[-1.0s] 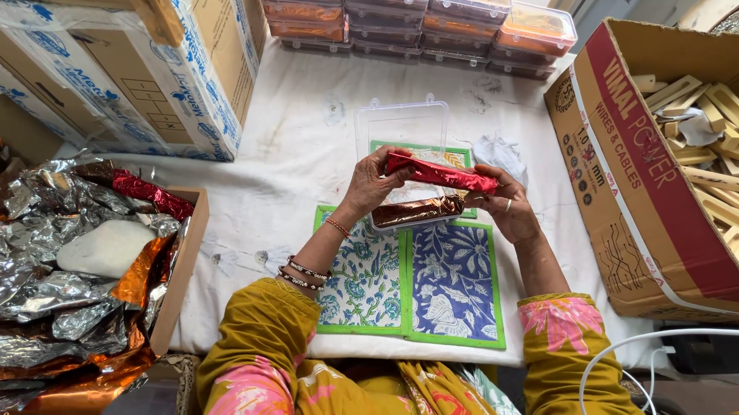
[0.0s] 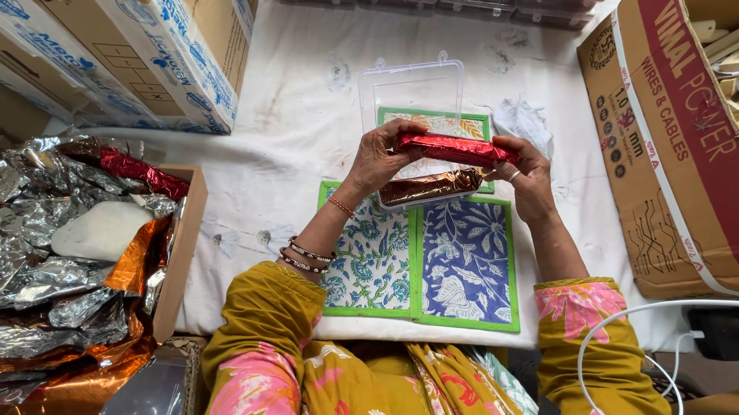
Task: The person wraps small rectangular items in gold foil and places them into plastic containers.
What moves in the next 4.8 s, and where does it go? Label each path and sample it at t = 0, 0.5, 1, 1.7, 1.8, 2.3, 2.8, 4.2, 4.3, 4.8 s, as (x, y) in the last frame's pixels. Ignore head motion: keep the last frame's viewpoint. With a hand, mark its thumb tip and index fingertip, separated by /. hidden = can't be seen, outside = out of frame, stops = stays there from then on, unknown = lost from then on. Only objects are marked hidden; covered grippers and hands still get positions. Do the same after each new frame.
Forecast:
red foil-wrapped bar: (457, 149) (457, 146) (457, 147) (438, 169) (437, 170) (433, 171) (426, 174) (426, 168) (426, 167) (433, 167)
clear plastic container with hinged lid: (421, 150) (421, 150) (421, 150) (432, 161) (432, 161) (432, 161) (432, 161) (424, 180) stops
gold foil-wrapped bar: (431, 187) (431, 187) (431, 187) (425, 198) (424, 198) (422, 198) (418, 196) (421, 194) (420, 193) (426, 196)
left hand: (424, 153)/(426, 132) (425, 158)/(425, 127) (419, 146)/(411, 125) (387, 120)/(381, 95) (388, 121)/(382, 95) (390, 122)/(383, 96) (390, 122)/(384, 97) (417, 162)/(415, 140) (415, 161)/(413, 139) (410, 142)/(403, 117)
right hand: (496, 160)/(496, 139) (490, 165)/(495, 137) (498, 157)/(498, 138) (473, 171)/(472, 155) (469, 172)/(470, 157) (463, 175)/(465, 162) (458, 184)/(459, 170) (456, 178)/(461, 154) (457, 177)/(468, 149) (476, 165)/(479, 149)

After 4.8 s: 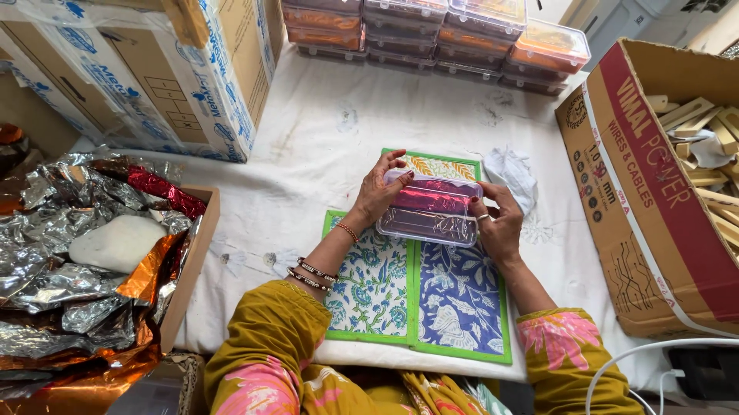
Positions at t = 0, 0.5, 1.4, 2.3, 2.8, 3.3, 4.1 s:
red foil-wrapped bar: (433, 198) (430, 184) (445, 173) (440, 174) (435, 166) (434, 164) (485, 136)
clear plastic container with hinged lid: (430, 209) (430, 192) (445, 180) (438, 180) (434, 173) (434, 172) (483, 142)
gold foil-wrapped bar: (427, 224) (426, 207) (441, 195) (436, 195) (433, 189) (433, 187) (483, 159)
left hand: (412, 176)/(406, 154) (398, 158)/(405, 150) (413, 176)/(411, 160) (405, 171)/(405, 163) stops
right hand: (472, 197)/(474, 184) (469, 198)/(476, 174) (487, 191)/(484, 174) (478, 193)/(470, 181) (475, 195)/(463, 189) (479, 193)/(463, 192) (531, 166)/(512, 166)

